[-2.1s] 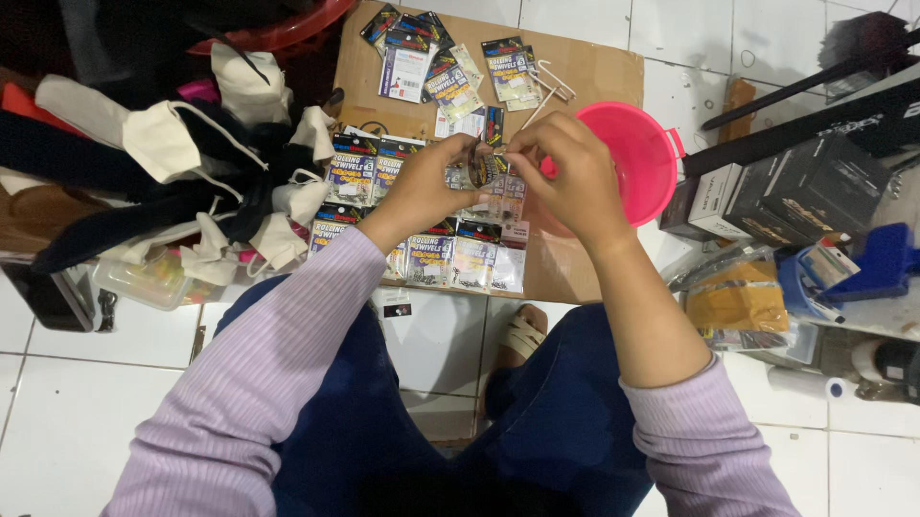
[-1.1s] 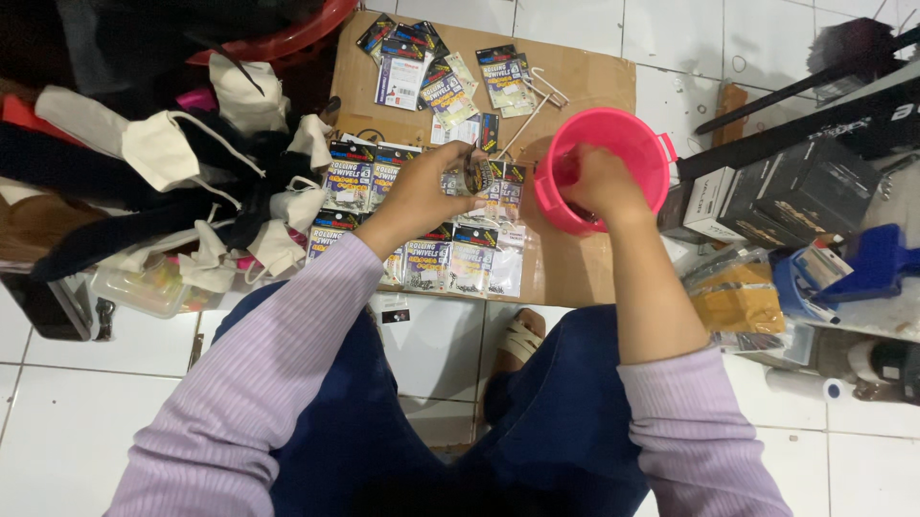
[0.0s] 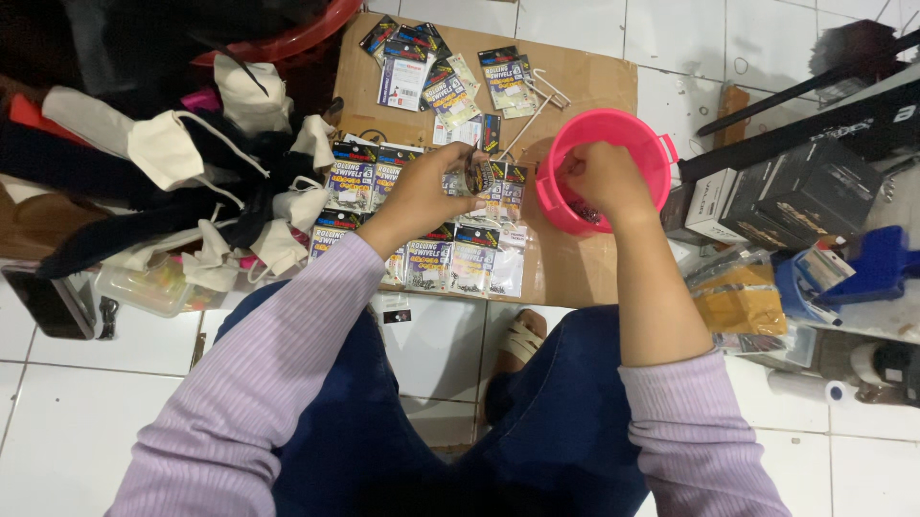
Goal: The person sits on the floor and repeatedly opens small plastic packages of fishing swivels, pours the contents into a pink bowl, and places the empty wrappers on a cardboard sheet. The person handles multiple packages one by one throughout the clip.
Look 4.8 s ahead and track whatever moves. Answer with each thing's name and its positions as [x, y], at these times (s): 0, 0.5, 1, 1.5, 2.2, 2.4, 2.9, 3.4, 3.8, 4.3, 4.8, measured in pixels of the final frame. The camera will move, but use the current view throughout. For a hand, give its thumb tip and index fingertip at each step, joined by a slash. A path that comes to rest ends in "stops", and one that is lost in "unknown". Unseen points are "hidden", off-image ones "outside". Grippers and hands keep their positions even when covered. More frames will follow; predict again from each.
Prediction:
small plastic swivel packet with printed card: [469, 175] [468, 173] [469, 175] [468, 174] [467, 175] [468, 175] [470, 174] [469, 177] [482, 153] [489, 180] [491, 182]
left hand: [482, 203]/[480, 154] [484, 201]/[480, 152] [486, 204]/[483, 155] [482, 206]/[479, 156] [484, 206]/[481, 159] [481, 204]/[480, 156] [488, 204]/[485, 155] [488, 207]/[486, 157] [495, 173]/[509, 152] [487, 184]/[502, 164] [493, 183]/[506, 178]
right hand: [570, 178]/[563, 174] [580, 160]/[569, 150] [495, 174]/[494, 168] [566, 121]/[563, 122] [555, 188]/[557, 183] [569, 178]/[561, 181] [563, 154]/[556, 138] [489, 175]/[487, 173] [524, 155]/[524, 118] [497, 159]/[501, 136] [507, 151]/[511, 142]

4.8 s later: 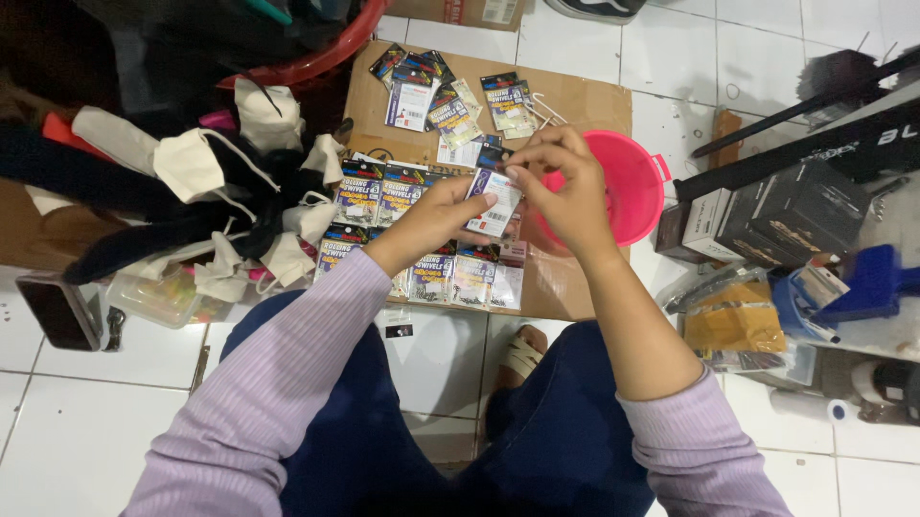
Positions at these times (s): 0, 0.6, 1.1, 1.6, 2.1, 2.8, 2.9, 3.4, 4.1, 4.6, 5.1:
small plastic swivel packet with printed card: [493, 198] [483, 195] [483, 186] [497, 206] [502, 205] [485, 224] [492, 247] [524, 276] [517, 275] stops
left hand: [494, 200]/[507, 195] [485, 193]/[496, 183] [478, 168]/[491, 171] [481, 186]/[508, 192] [483, 191]/[510, 184] [480, 208]/[487, 184] [481, 227]/[485, 197] [476, 324]/[489, 303] [466, 326]/[482, 298] [474, 254]/[487, 234] [469, 144]/[463, 124]
right hand: [508, 170]/[512, 162] [491, 182]/[489, 178] [498, 175]/[517, 176] [503, 189]/[503, 201] [507, 194]/[514, 208] [501, 238]/[498, 223] [512, 264]/[509, 244] [548, 289]/[541, 277] [535, 290]/[528, 266] [521, 284]/[517, 261] [510, 283]/[507, 262]

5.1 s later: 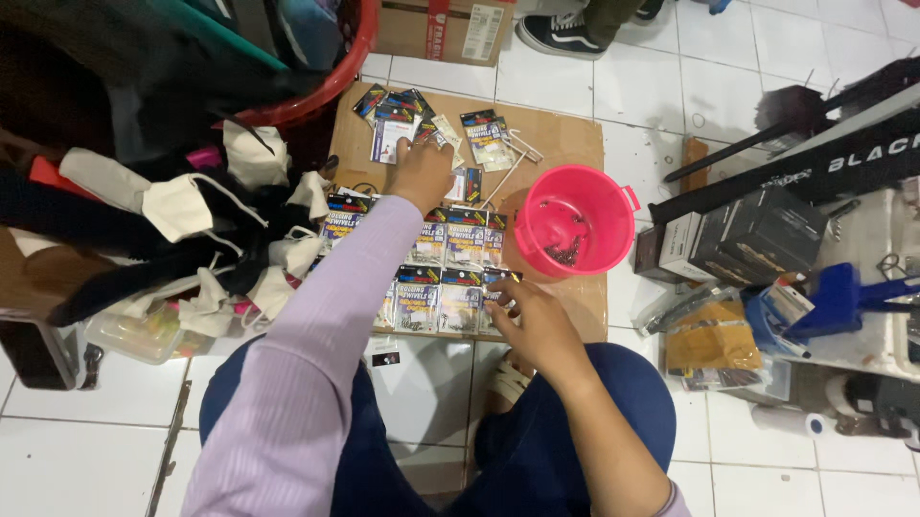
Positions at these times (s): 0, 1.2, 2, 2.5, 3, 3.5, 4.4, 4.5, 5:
small plastic swivel packet with printed card: [438, 142] hidden [485, 177] [469, 241] [483, 230] [477, 228] [472, 232] [467, 229] [456, 234]
left hand: [451, 176]/[445, 158] [425, 150]/[454, 120] [484, 197]/[467, 157] [479, 247]/[447, 217] [469, 195]/[494, 217] [476, 208]/[495, 218] [479, 258]/[481, 195] [474, 257]/[480, 193] [466, 262]/[475, 204]
right hand: [492, 311]/[489, 290] [495, 316]/[491, 297] [506, 301]/[500, 283] [486, 266]/[506, 264] [515, 223]/[526, 214] [520, 217]/[509, 215] [490, 260]/[487, 241] [489, 263]/[483, 236] [490, 272]/[470, 247]

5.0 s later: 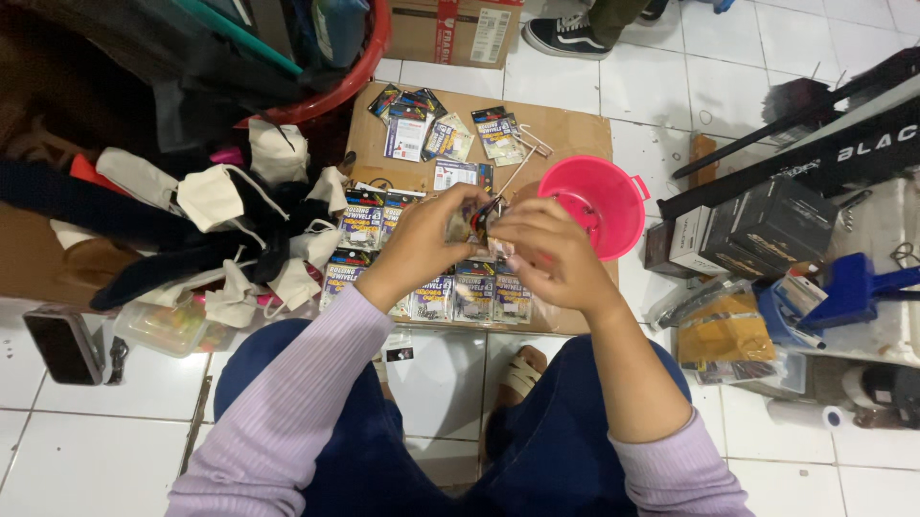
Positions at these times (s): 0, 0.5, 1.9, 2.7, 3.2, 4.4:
right hand: [507, 259]/[487, 236] [555, 251]/[572, 201] [571, 212]/[570, 194] [562, 214]/[563, 215] [568, 188]/[562, 174] [492, 223]/[489, 219]

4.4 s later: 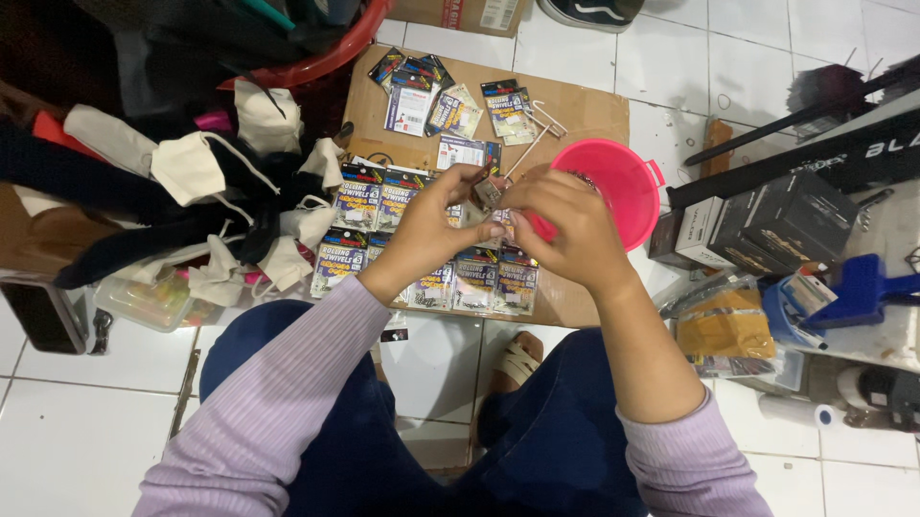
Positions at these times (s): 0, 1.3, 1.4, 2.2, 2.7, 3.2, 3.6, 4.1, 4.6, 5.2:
right hand: [503, 212]/[499, 207] [503, 231]/[489, 192] [504, 233]/[487, 194] [546, 209]/[571, 182] [565, 196]/[563, 196] [565, 179]/[573, 171] [503, 203]/[507, 201] [562, 160]/[564, 155] [558, 213]/[563, 202] [566, 203]/[565, 207]

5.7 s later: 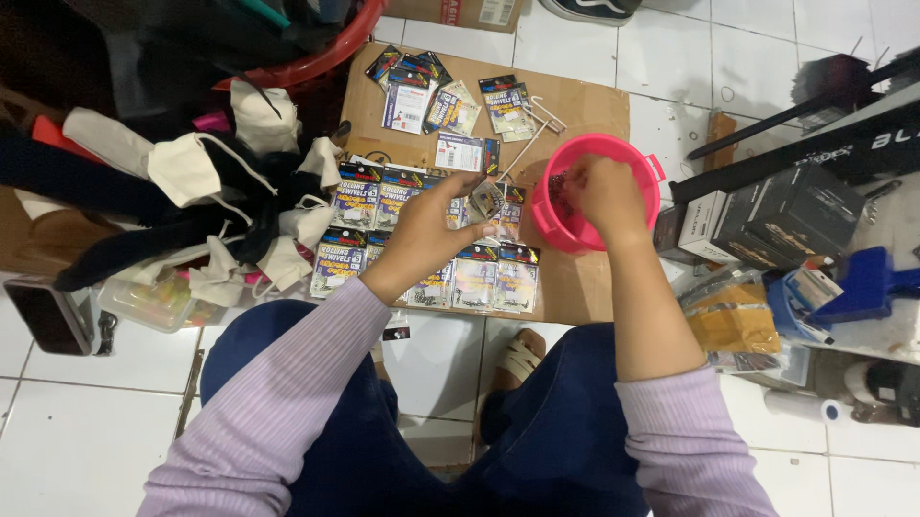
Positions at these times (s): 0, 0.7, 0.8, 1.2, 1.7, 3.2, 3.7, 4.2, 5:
right hand: [572, 187]/[572, 181] [509, 196]/[510, 189] [507, 195]/[505, 189] [504, 197]/[500, 191] [590, 168]/[586, 159] [570, 159]/[572, 151] [503, 196]/[503, 191] [570, 150]/[568, 144] [561, 202]/[561, 193]

